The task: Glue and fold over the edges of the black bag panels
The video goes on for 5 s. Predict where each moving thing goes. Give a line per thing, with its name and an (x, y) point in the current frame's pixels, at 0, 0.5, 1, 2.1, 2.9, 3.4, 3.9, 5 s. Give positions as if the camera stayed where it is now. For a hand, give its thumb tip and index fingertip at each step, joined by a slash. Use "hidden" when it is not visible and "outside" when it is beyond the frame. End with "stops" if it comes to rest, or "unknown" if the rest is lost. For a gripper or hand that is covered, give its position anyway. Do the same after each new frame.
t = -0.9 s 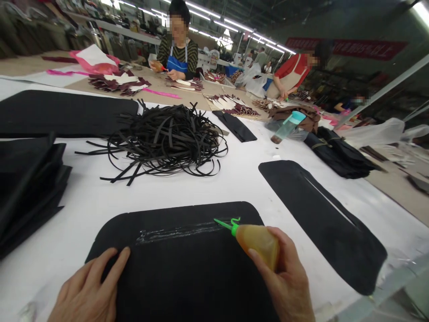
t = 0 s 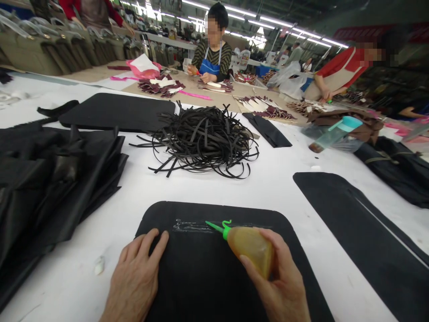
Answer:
glue squeeze bottle with green nozzle: (249, 247) (226, 240) (212, 239) (222, 248) (285, 266) (336, 275) (422, 303) (264, 268)
right hand: (248, 254)/(258, 233) (226, 248)/(234, 225) (211, 245)/(218, 223) (223, 257)/(230, 234) (282, 275)/(297, 254) (329, 281)/(351, 265) outside/(410, 274) (263, 277)/(278, 252)

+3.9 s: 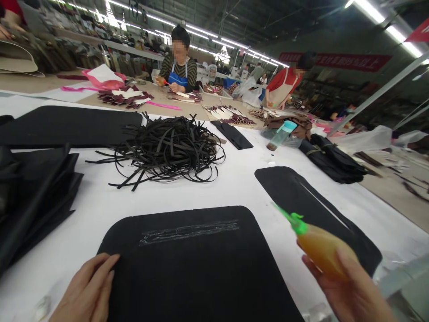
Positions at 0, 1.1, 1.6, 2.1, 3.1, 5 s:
glue squeeze bottle with green nozzle: (323, 250) (220, 256) (250, 257) (245, 255) (250, 256) hidden
left hand: (108, 277)/(120, 256) (108, 285)/(122, 257) (109, 286)/(121, 258) unknown
right hand: (335, 244)/(318, 232) (220, 264)/(231, 239) (247, 264)/(258, 242) (243, 263)/(255, 242) (246, 263)/(259, 243) unknown

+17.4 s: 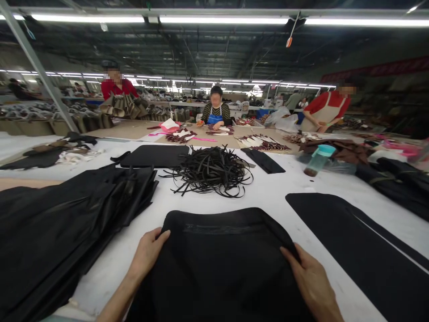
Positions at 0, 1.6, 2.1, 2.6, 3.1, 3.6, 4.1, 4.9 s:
black rounded fabric bag panel: (220, 273) (226, 189) (217, 207) (211, 220) (202, 243) (180, 187) (164, 146) (157, 150)
left hand: (172, 230)/(172, 239) (126, 156)/(124, 154) unknown
right hand: (285, 246)/(285, 243) (309, 163)/(298, 165) unknown

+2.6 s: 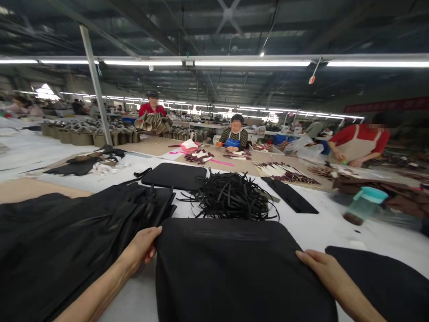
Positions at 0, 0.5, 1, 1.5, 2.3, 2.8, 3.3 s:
black rounded fabric bag panel: (238, 276) (225, 306) (202, 222) (189, 173) (178, 172) (176, 169) (175, 166)
left hand: (167, 226)/(160, 240) (160, 294)/(156, 274) unknown
right hand: (294, 251)/(303, 269) (315, 320)/outside unknown

